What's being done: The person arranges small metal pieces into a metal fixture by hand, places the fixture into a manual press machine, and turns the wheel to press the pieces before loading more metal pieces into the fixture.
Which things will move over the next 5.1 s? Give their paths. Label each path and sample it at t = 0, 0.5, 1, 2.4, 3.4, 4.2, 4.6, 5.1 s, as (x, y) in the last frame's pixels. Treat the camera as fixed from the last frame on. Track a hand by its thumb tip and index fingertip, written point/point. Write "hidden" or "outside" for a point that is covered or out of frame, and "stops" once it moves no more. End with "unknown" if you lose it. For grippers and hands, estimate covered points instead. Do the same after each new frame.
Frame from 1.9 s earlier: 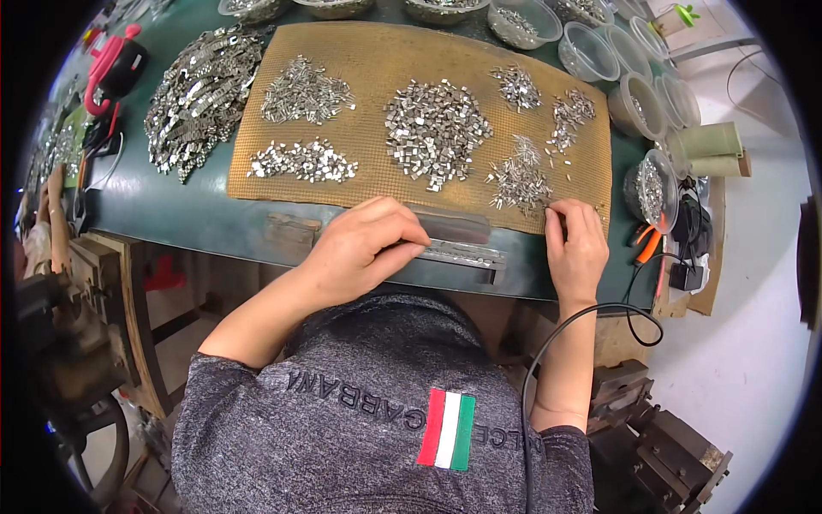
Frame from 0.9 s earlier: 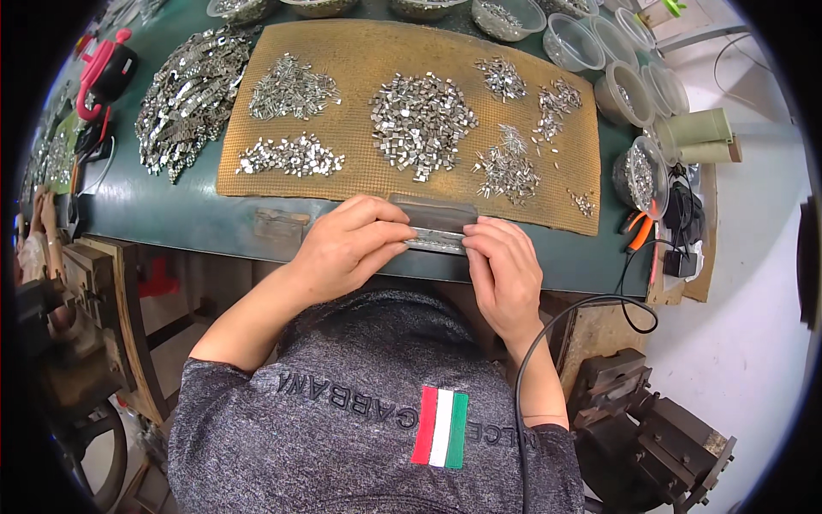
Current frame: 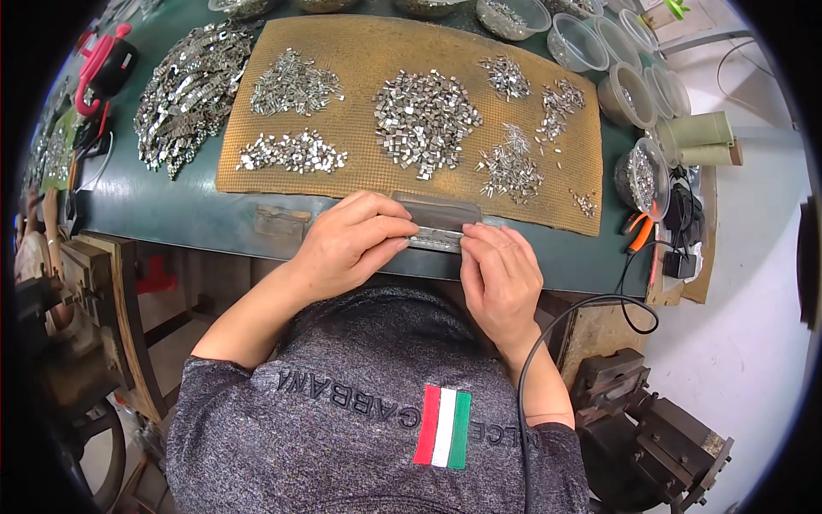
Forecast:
right hand: (466, 248)/(469, 241) (476, 255)/(473, 237) (525, 206)/(532, 201) (463, 247)/(467, 239) (475, 247)/(470, 237) (573, 103)/(552, 79) (360, 95)/(336, 78) (379, 106)/(363, 99)

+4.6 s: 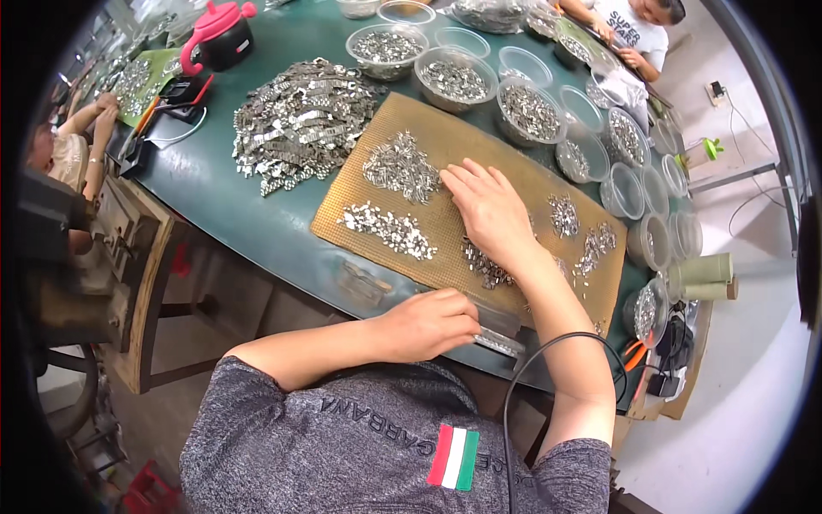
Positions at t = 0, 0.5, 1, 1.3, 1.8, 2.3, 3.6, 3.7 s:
left hand: (468, 344)/(473, 332) (464, 339)/(471, 327) (414, 210)/(418, 199) (427, 200)/(428, 192) (435, 200)/(437, 190) (438, 186)/(434, 179) (471, 326)/(476, 319) (472, 329)/(477, 322)
right hand: (459, 199)/(445, 177) (471, 214)/(460, 203) (456, 217)/(454, 209) (445, 207)/(450, 200) (469, 215)/(472, 211) (519, 318)/(522, 311) (496, 350)/(500, 337) (496, 350)/(500, 337)

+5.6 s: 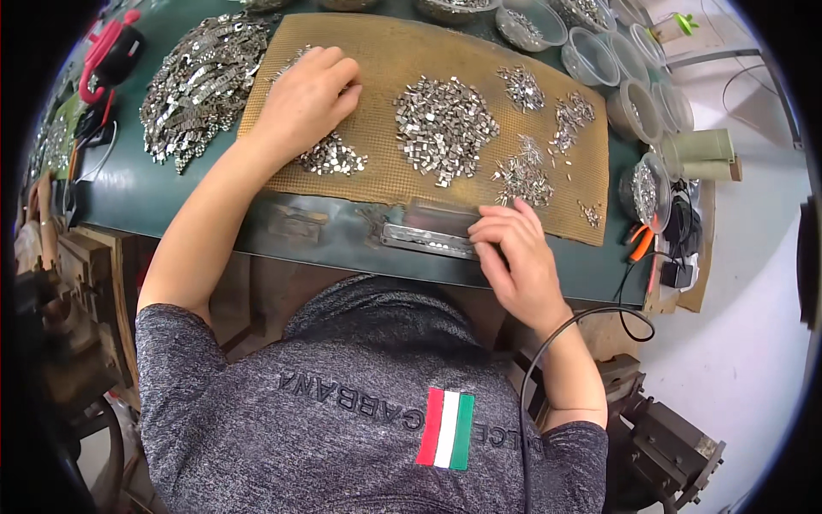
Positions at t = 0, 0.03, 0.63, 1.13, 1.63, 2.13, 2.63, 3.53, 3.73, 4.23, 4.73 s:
long hinged metal fixture: (439, 242) (439, 242) (437, 242) (436, 248) (436, 248) (440, 242) (440, 245) (440, 244) (449, 250) stops
left hand: (355, 87)/(347, 79) (354, 86)/(347, 78) (372, 132)/(373, 136) (443, 193)/(444, 201) (365, 114)/(367, 100) (355, 94)/(349, 84) (341, 80)/(331, 75) (410, 213)/(414, 203) (437, 245)/(442, 235) (444, 250)/(450, 243) (423, 259)/(442, 230)
right hand: (481, 240)/(481, 232) (476, 246)/(477, 239) (474, 265)/(467, 245) (454, 219)/(452, 204) (502, 226)/(503, 219) (485, 243)/(487, 233) (463, 254)/(463, 243) (463, 268)/(461, 240) (467, 264)/(464, 237) (504, 267)/(509, 243) (498, 277)/(504, 246)

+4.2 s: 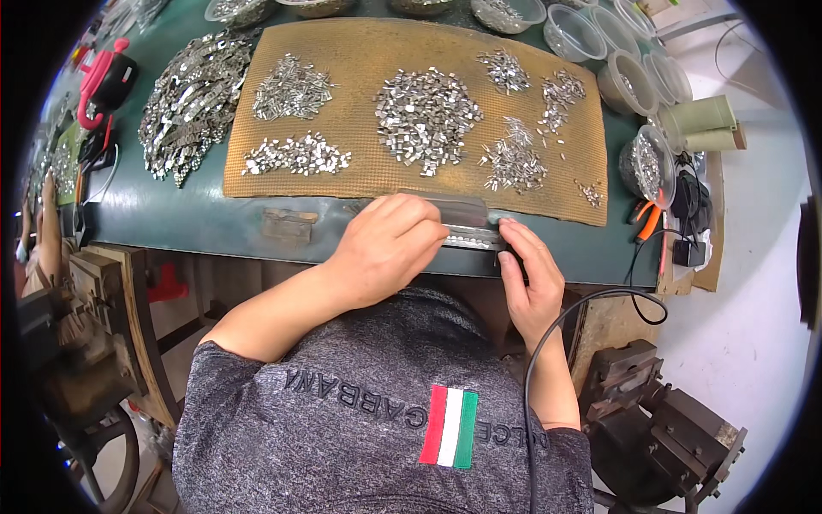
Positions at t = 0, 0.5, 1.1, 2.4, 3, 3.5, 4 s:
long hinged metal fixture: (442, 236) (439, 236) (452, 238) (628, 398) (631, 395) (634, 393) (636, 390)
press handwheel: (642, 506) (642, 506) (642, 506) (642, 506) (642, 506) outside outside
left hand: (435, 240)/(439, 231) (414, 250)/(429, 218) (399, 248)/(408, 217) (581, 409)/(598, 393) (582, 402)/(602, 392) (587, 397)/(606, 384) (600, 393)/(616, 381)
right hand: (500, 254)/(502, 229) (495, 265)/(498, 232) (487, 283)/(504, 237) (574, 379)/(628, 394) (539, 511)/outside outside outside

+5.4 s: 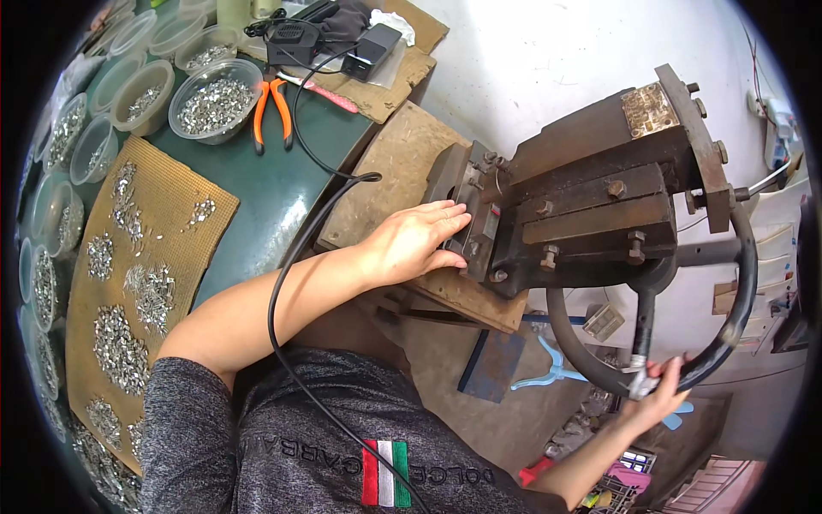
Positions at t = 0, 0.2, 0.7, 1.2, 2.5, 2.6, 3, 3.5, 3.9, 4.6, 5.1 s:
long hinged metal fixture: (462, 224) (466, 221) (467, 218) (463, 218) (411, 239) (348, 272) (199, 438) (205, 388) (214, 356) (210, 375) (205, 380)
left hand: (457, 267)/(466, 215) (457, 262)/(465, 212) (461, 260)/(466, 211) (461, 261)/(464, 211) (387, 273)/(363, 262) (341, 305)/(314, 294) (219, 459)/(208, 457) (223, 414)/(189, 416) (228, 391)/(179, 385) (224, 414)/(194, 407) (215, 418)/(184, 414)
right hand: (679, 357)/(688, 349) (730, 310)/(725, 305) (697, 339)/(701, 329) (667, 355)/(671, 351) (596, 345)/(627, 327) (445, 314)/(450, 295) (231, 366)/(188, 341) (223, 395)/(180, 364) (247, 343)/(222, 309) (248, 340)/(216, 326) (239, 345)/(205, 333)

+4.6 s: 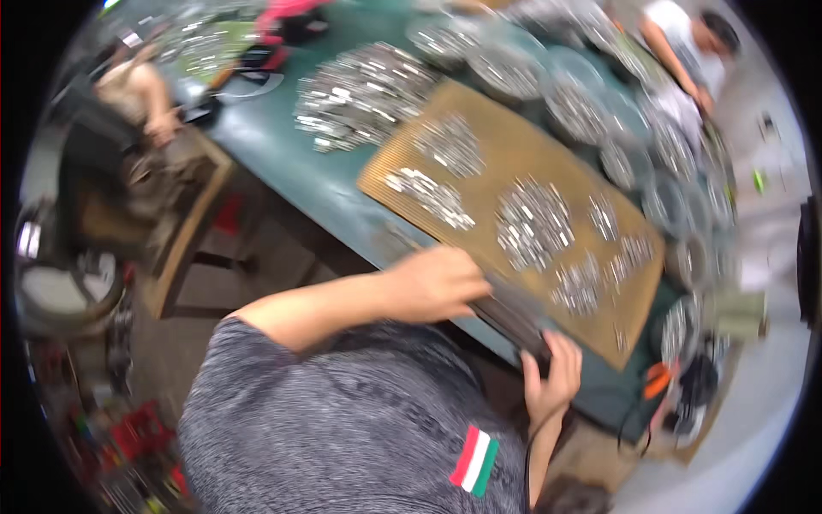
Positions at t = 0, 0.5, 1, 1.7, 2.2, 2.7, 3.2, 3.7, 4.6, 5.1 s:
long hinged metal fixture: (506, 315) (504, 309) (504, 306) (514, 319) (486, 296) (511, 308) (497, 308) stops
silver metal link band: hidden hidden hidden hidden (501, 304) (516, 312) (522, 302) (365, 86) hidden hidden
left hand: (465, 315)/(484, 290) (462, 303)/(482, 279) (465, 303)/(490, 275) (489, 343)/(510, 318) (385, 229)/(394, 199) (497, 309)/(511, 298) (505, 316)/(512, 304) (372, 98)/(374, 81) (469, 315)/(495, 298) (468, 310)/(493, 296)
right hand: (524, 354)/(546, 334) (521, 345)/(545, 324) (539, 345)/(553, 328) (515, 343)/(554, 320) (518, 342)/(554, 320) (517, 338)/(558, 311) (518, 350)/(545, 324) (519, 350)/(545, 328) (613, 327)/(618, 320) (612, 311)/(615, 309)

